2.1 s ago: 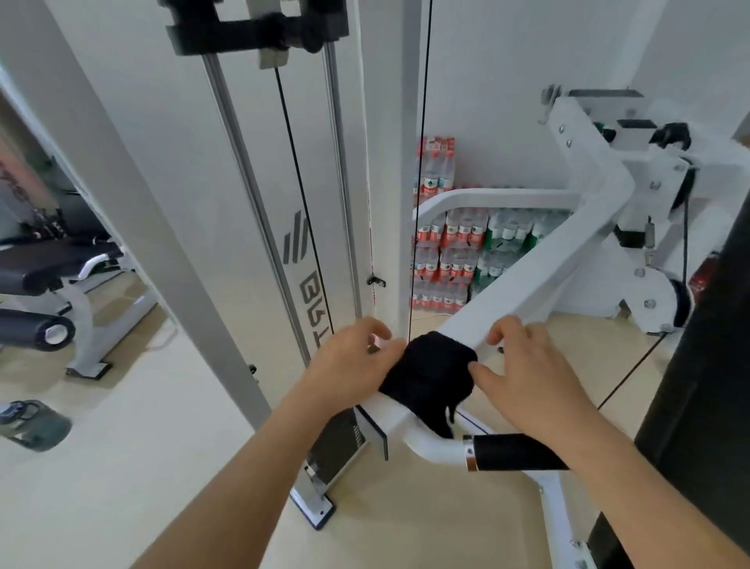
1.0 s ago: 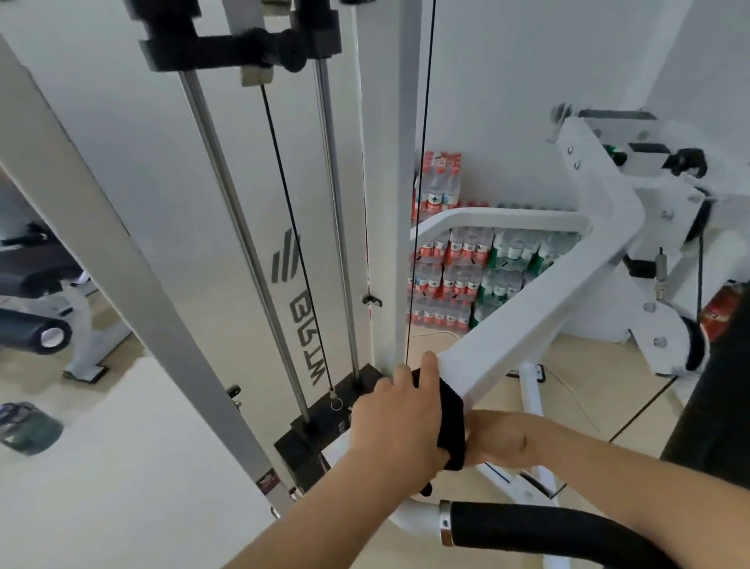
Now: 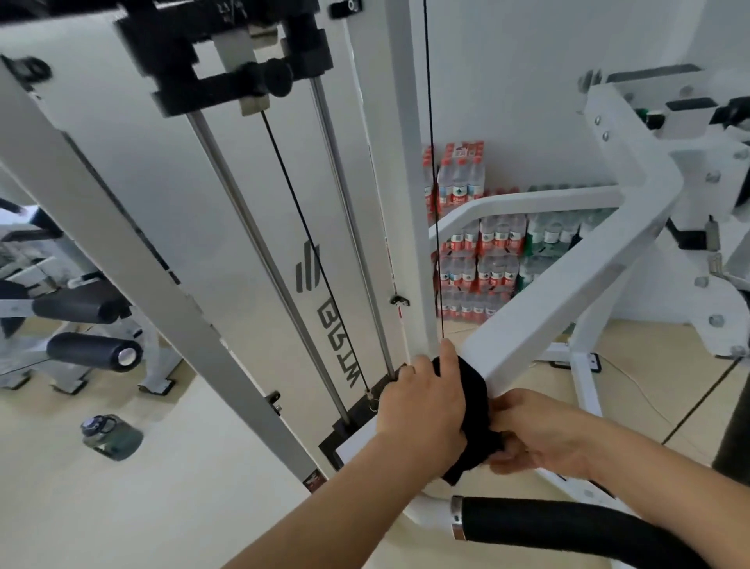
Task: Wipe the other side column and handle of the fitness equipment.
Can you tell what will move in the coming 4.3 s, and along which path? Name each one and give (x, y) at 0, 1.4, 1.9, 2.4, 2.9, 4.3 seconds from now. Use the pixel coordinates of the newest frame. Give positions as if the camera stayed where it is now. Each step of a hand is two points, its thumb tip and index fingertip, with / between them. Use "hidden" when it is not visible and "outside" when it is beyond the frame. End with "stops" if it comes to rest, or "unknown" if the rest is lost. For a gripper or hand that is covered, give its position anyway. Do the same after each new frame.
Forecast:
black cleaning cloth: (475, 417) (479, 403) (469, 363) (521, 315) (615, 232) (524, 306)
left hand: (456, 420)/(448, 332) (481, 407)/(451, 329) (462, 376)/(463, 395) (526, 321)/(537, 324) (622, 236)/(614, 258) (522, 329)/(525, 337)
right hand: (482, 430)/(463, 430) (487, 390)/(496, 396) (449, 355)/(523, 337) (521, 297)/(551, 314) (619, 223)/(645, 233) (540, 304)/(580, 312)

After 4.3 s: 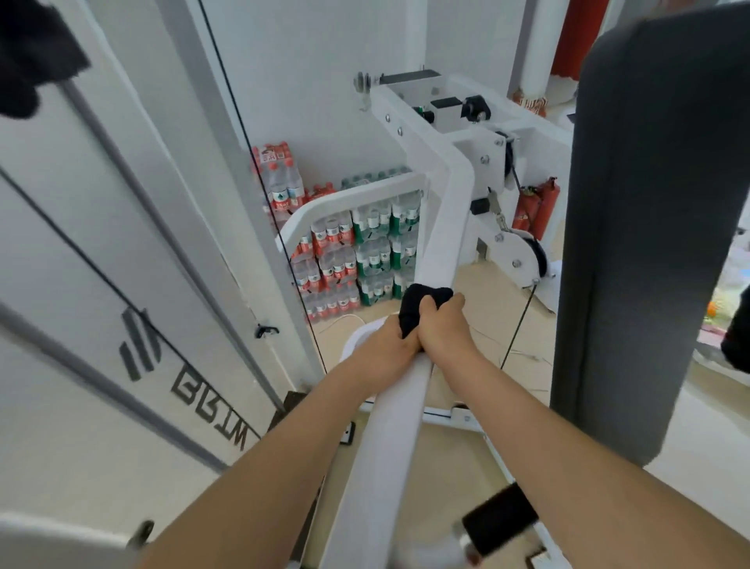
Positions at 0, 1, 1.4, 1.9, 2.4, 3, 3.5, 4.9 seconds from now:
black cleaning cloth: (418, 305) (396, 378) (253, 532) outside outside outside outside (286, 236)
left hand: (429, 329)/(432, 334) (367, 452)/(398, 473) (237, 546)/(260, 540) outside outside outside outside (279, 244)/(299, 237)
right hand: (430, 299)/(456, 293) (368, 384)/(394, 337) (238, 436)/(253, 481) outside outside outside outside (271, 231)/(296, 229)

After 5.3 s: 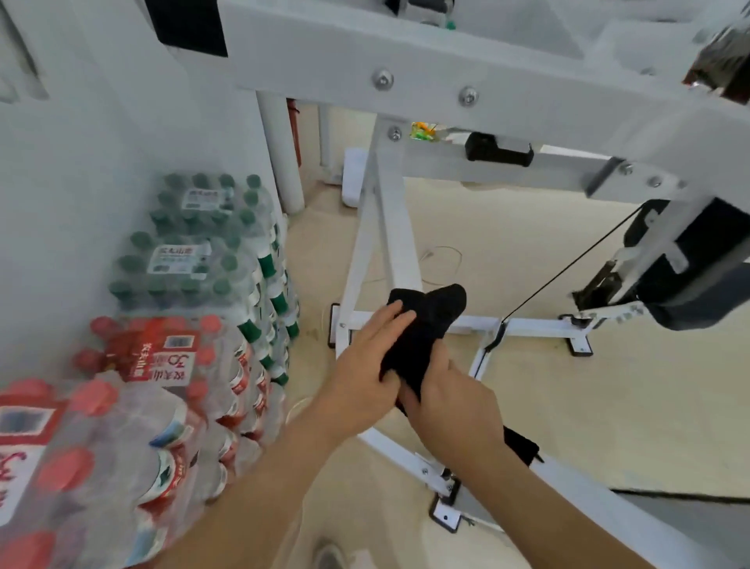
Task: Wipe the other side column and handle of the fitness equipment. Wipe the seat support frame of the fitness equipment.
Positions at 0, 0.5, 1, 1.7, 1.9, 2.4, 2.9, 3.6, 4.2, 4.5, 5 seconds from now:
black cleaning cloth: (420, 340) (399, 232) (390, 239) (415, 319) (479, 431) (524, 470) outside outside outside outside outside
left hand: (387, 365)/(414, 311) (397, 230)/(384, 212) (391, 160)/(389, 157) (420, 343)/(424, 307) (463, 450)/(470, 397) (508, 480)/(522, 451) outside outside outside outside outside
right hand: (395, 370)/(431, 348) (383, 260)/(412, 232) (376, 192)/(383, 187) (401, 376)/(428, 364) (478, 458)/(501, 434) (557, 564)/(554, 476) outside outside outside outside outside

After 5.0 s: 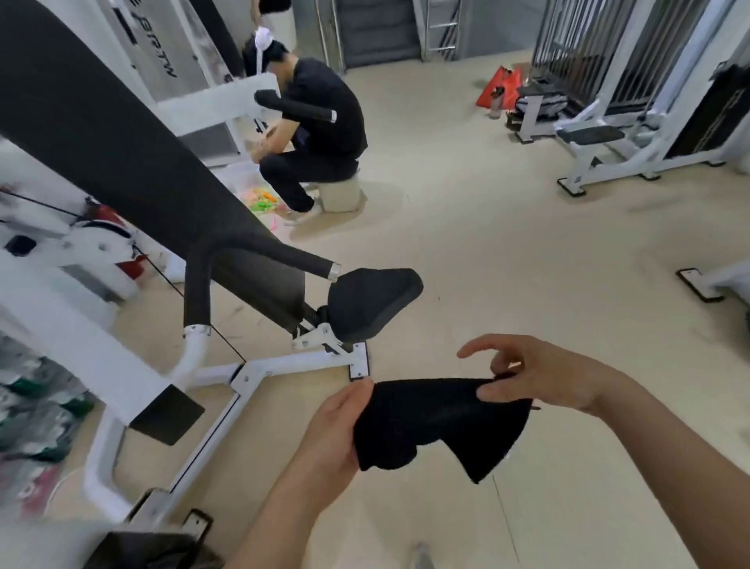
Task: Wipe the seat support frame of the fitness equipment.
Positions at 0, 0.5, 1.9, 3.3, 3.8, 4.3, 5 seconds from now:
black cleaning cloth: (439, 417) (422, 318) (311, 346) (332, 331) (315, 337) (310, 339) (311, 364)
left hand: (377, 385)/(400, 398) (366, 340)/(375, 328) (303, 357)/(305, 352) (335, 337)/(337, 335) (315, 339)/(319, 340) (299, 338)/(293, 331) (300, 360)/(296, 355)
right hand: (473, 393)/(459, 364) (443, 294)/(441, 291) (330, 361)/(320, 341) (334, 344)/(338, 329) (324, 350)/(319, 334) (319, 357)/(308, 343) (318, 360)/(311, 345)

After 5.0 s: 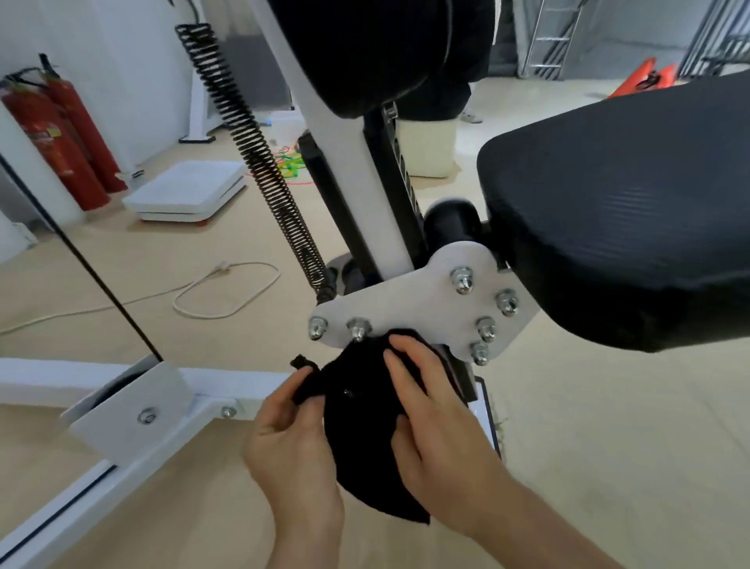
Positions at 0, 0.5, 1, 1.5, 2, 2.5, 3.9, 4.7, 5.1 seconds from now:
black cleaning cloth: (366, 422) (389, 368) (423, 364) (494, 376) (506, 372) (508, 374) (535, 465) (484, 434) (480, 441)
left hand: (324, 395)/(313, 370) (343, 337)/(351, 325) (417, 349)/(417, 337) (461, 347)/(457, 340) (484, 361)/(485, 363) (505, 382)/(502, 368) (497, 444)/(490, 457) (509, 511)/(495, 473) (489, 515)/(473, 455)
right hand: (401, 412)/(378, 346) (417, 346)/(428, 349) (437, 383)/(433, 375) (525, 328)/(517, 321) (525, 334)/(528, 325) (519, 375)/(505, 352) (550, 446)/(544, 428) (492, 491)/(483, 437) (499, 490)/(487, 437)

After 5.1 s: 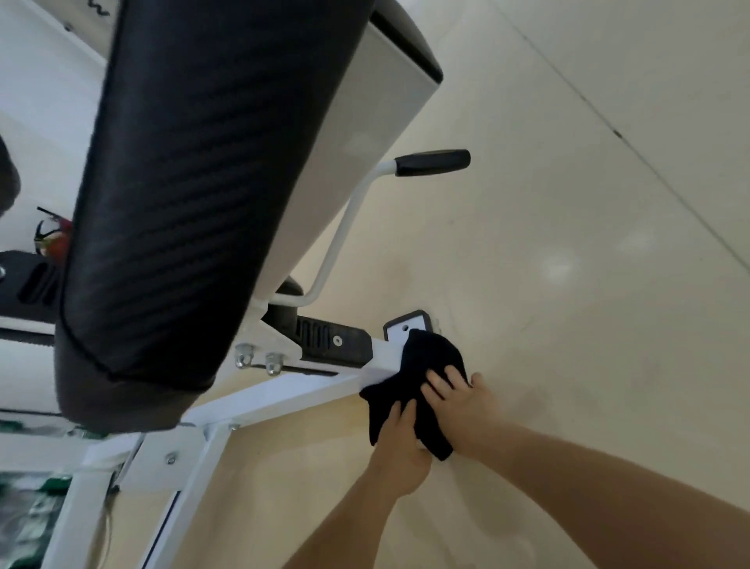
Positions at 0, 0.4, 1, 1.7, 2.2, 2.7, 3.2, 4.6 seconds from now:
black cleaning cloth: (412, 381) (409, 393) (381, 392) (337, 399) (327, 421) (340, 390) (306, 396) (333, 381)
left hand: (425, 447)/(412, 395) (420, 436)/(411, 405) (364, 416)/(365, 367) (298, 440)/(312, 376) (301, 434)/(311, 395) (345, 388)/(328, 352) (308, 398)/(285, 359) (334, 387)/(340, 389)
right hand: (437, 420)/(422, 373) (414, 396)/(409, 360) (396, 383)/(388, 334) (349, 403)/(346, 382) (338, 398)/(327, 395) (355, 431)/(342, 376) (323, 443)/(308, 390) (335, 381)/(332, 380)

